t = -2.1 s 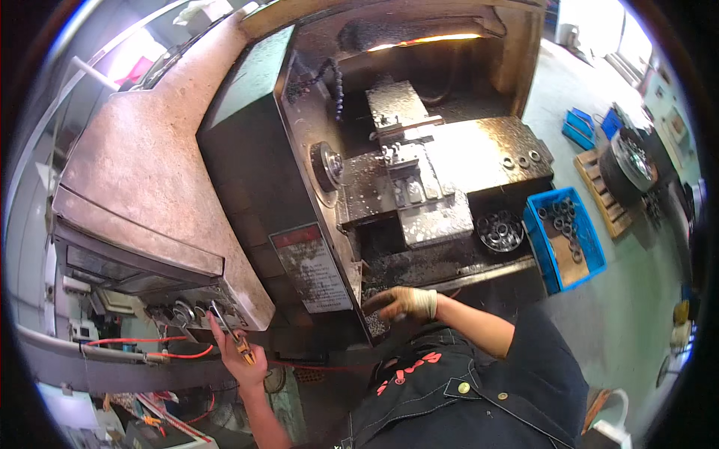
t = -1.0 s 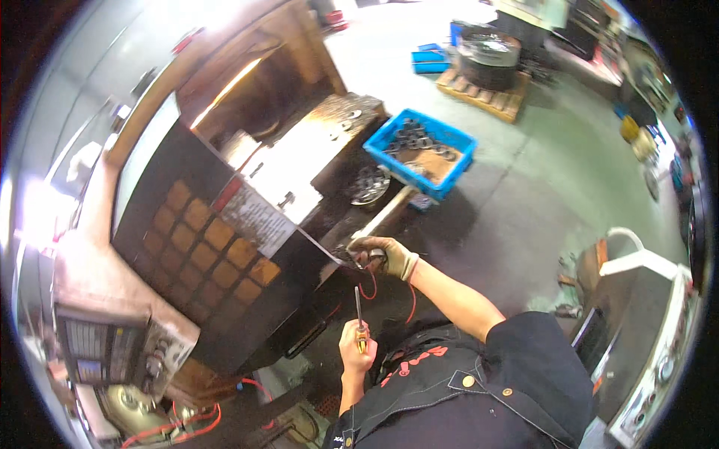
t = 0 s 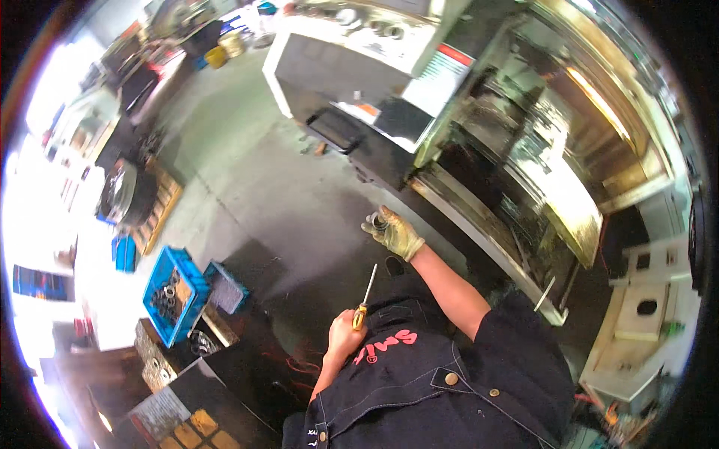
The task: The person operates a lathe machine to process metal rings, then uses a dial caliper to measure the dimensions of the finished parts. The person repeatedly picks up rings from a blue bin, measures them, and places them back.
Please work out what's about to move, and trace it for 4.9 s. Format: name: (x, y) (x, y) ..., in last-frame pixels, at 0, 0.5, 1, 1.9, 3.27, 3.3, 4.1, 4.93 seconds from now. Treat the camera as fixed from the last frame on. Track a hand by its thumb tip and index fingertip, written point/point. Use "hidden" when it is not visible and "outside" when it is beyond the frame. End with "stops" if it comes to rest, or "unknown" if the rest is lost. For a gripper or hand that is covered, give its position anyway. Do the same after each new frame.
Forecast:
yellow-handled air blow gun: (361, 314) (390, 284) (442, 195) (420, 197) (345, 73) (344, 73) (385, 75) (312, 287)
gray sliding lathe door with pale panes: (388, 101) (388, 101) (388, 101) (388, 101) (388, 101) (388, 101) (456, 53) (490, 91)
metal ring: (379, 223) (460, 209) (503, 138) (507, 98) (507, 94) (506, 93) (527, 84) hidden
left hand: (361, 325)/(356, 323) (387, 293)/(383, 288) (445, 205)/(433, 199) (425, 206)/(428, 198) (347, 80)/(351, 69) (348, 79)/(353, 69) (378, 78)/(384, 66) (317, 292)/(312, 291)
right hand: (383, 209)/(378, 215) (451, 209)/(443, 205) (486, 141)/(480, 139) (484, 102)/(492, 97) (492, 103)/(497, 101) (493, 103)/(498, 101) (405, 150)/(406, 142) (489, 208)/(487, 200)

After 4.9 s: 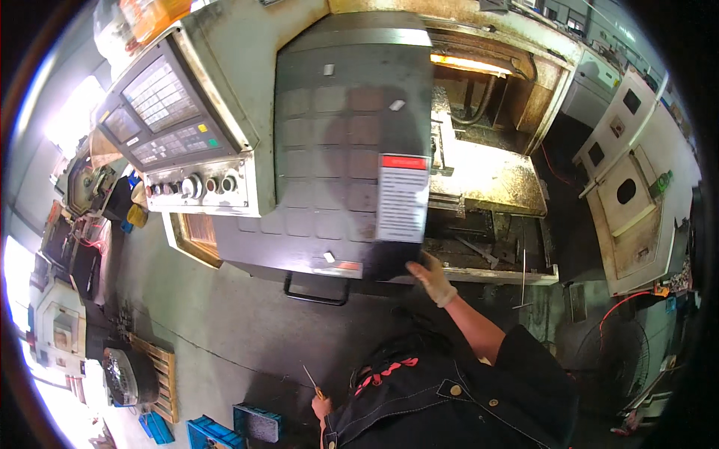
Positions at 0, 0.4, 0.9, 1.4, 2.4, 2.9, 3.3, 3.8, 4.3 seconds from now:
yellow-handled air blow gun: (319, 393) (311, 371) (323, 364) (323, 396) (343, 444) (401, 420) (390, 437) (418, 410) (406, 420)
gray sliding lathe door with pale panes: (343, 163) (384, 157) (422, 151) (424, 147) hidden hidden hidden hidden hidden
metal ring: hidden hidden hidden hidden (271, 350) outside hidden hidden hidden
left hand: (325, 395)/(321, 396) (318, 378)/(316, 379) (328, 373)/(325, 372) (330, 403)/(327, 403) (346, 437)/(345, 442) (400, 412)/(405, 413) (386, 429)/(392, 429) (414, 403)/(419, 399) (403, 413)/(408, 409)
right hand: (408, 266)/(405, 255) (477, 264)/(476, 253) (511, 267)/(508, 257) (430, 305)/(432, 301) (276, 350)/(277, 350) outside outside outside outside

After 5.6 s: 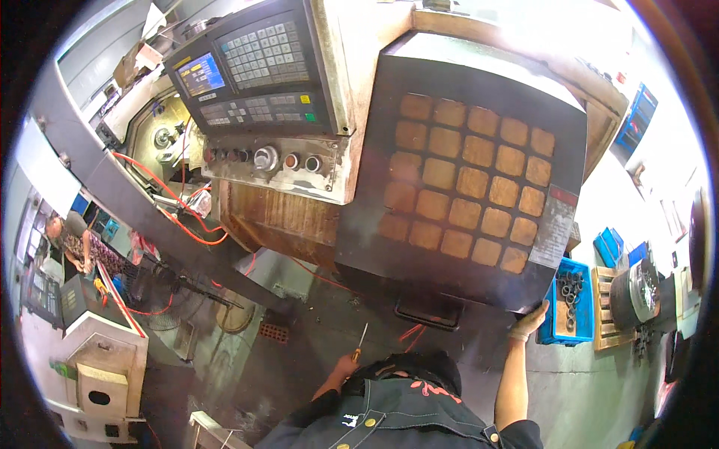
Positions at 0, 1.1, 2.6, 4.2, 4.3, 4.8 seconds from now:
yellow-handled air blow gun: (356, 354) (343, 356) (361, 363) (369, 358) (364, 358) (380, 356)
dark sliding lathe door with amber panes: (466, 182) (431, 169) (447, 165) stops
left hand: (361, 363)/(354, 357) (348, 362)/(346, 355) (367, 372)/(365, 368) (377, 367)/(374, 364) (371, 365)/(369, 362) (384, 360)/(384, 359)
right hand: (546, 303)/(537, 293) (471, 279)/(458, 290) (468, 294)/(463, 295) (495, 309)/(492, 305) (507, 309)/(505, 303) (558, 319)/(562, 320)

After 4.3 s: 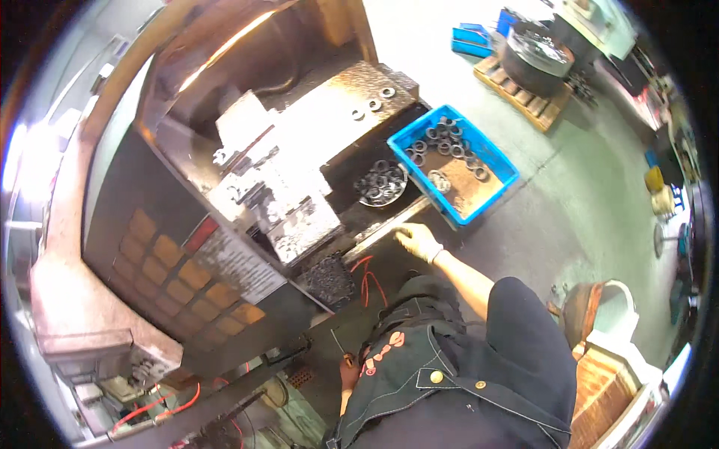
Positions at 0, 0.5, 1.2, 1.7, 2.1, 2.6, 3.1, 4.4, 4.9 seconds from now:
yellow-handled air blow gun: (346, 358) (351, 350) (370, 350) (365, 357) (357, 375) (330, 371) (262, 230) (251, 241) (248, 249)
dark sliding lathe door with amber panes: (185, 269) (185, 269) (185, 269) (185, 269) (172, 276) (159, 290) (119, 259) stops
metal ring: (481, 174) (476, 167) (469, 158) (323, 254) (307, 275) (272, 285) (335, 242) (229, 193) hidden
left hand: (355, 358)/(353, 356) (358, 349)/(357, 348) (380, 350)/(373, 346) (376, 356)/(365, 351) (370, 374)/(365, 373) (340, 369)/(334, 362) (274, 236)/(277, 239) (259, 248)/(260, 250) (255, 253)/(259, 259)
right hand: (399, 235)/(394, 229) (473, 174)/(479, 170) (475, 150)/(470, 156) (326, 266)/(320, 270) (303, 285)/(299, 287) (277, 292)/(272, 292) (335, 246)/(335, 252) (227, 204)/(228, 202) (215, 201)/(218, 188)

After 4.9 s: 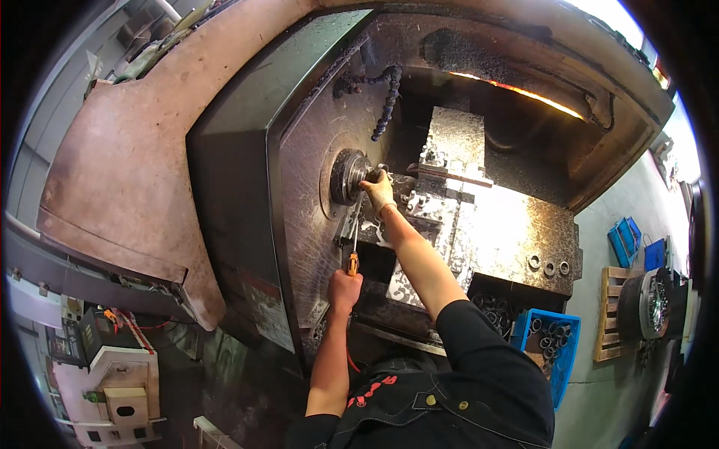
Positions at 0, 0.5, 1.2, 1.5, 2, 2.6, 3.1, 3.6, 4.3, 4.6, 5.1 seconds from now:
yellow-handled air blow gun: (353, 263) (364, 247) (364, 262) (356, 252) (359, 235) (363, 244) (358, 245) (361, 249) (363, 343) (327, 381) (187, 333)
metal ring: (370, 176) (386, 173) hidden hidden hidden hidden hidden hidden hidden hidden hidden
left hand: (356, 275)/(352, 278) (361, 264)/(357, 269) (366, 271)/(363, 271) (359, 262)/(357, 265) (359, 247)/(355, 250) (363, 256)/(357, 258) (359, 254)/(353, 257) (362, 260)/(355, 262) (370, 344)/(365, 336) (341, 380)/(339, 372) (195, 334)/(187, 320)
right hand: (361, 182)/(373, 173) (373, 171)/(368, 170) (363, 202)/(360, 200) (367, 193)/(363, 200) (365, 196)/(367, 195) (371, 195)/(369, 195) (370, 185)/(373, 182) unknown

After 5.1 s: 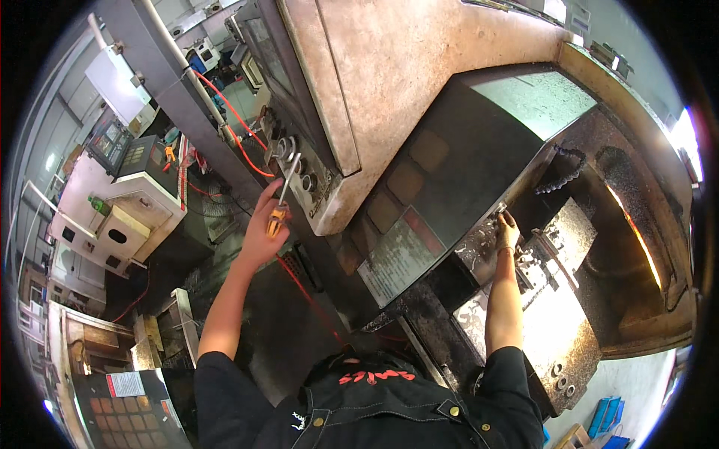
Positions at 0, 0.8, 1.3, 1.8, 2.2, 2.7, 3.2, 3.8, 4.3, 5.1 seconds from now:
yellow-handled air blow gun: (276, 218) (270, 214) (283, 206) (305, 221) (310, 198) (344, 335) (368, 352) (372, 356) (399, 356) hidden
dark sliding lathe door with amber panes: (438, 185) (438, 185) (438, 185) (387, 238) (322, 293) (373, 434) outside outside outside hidden
metal ring: hidden hidden hidden (370, 360) (353, 352) (394, 404) outside outside (270, 429) hidden
left hand: (284, 225)/(287, 207) (278, 223)/(281, 183) (289, 214)/(293, 173) (306, 227)/(313, 219) (311, 214)/(326, 180) (345, 340)/(363, 332) (369, 359)/(376, 352) (371, 367)/(385, 362) (392, 365)/(410, 357) (338, 422)/(354, 428)
right hand: (501, 210)/(502, 209) (497, 215)/(500, 212) (502, 220)/(506, 216) (365, 342)/(372, 324) (349, 336)/(371, 317) (401, 396)/(422, 382) outside outside (271, 433)/(274, 434) (215, 374)/(222, 375)

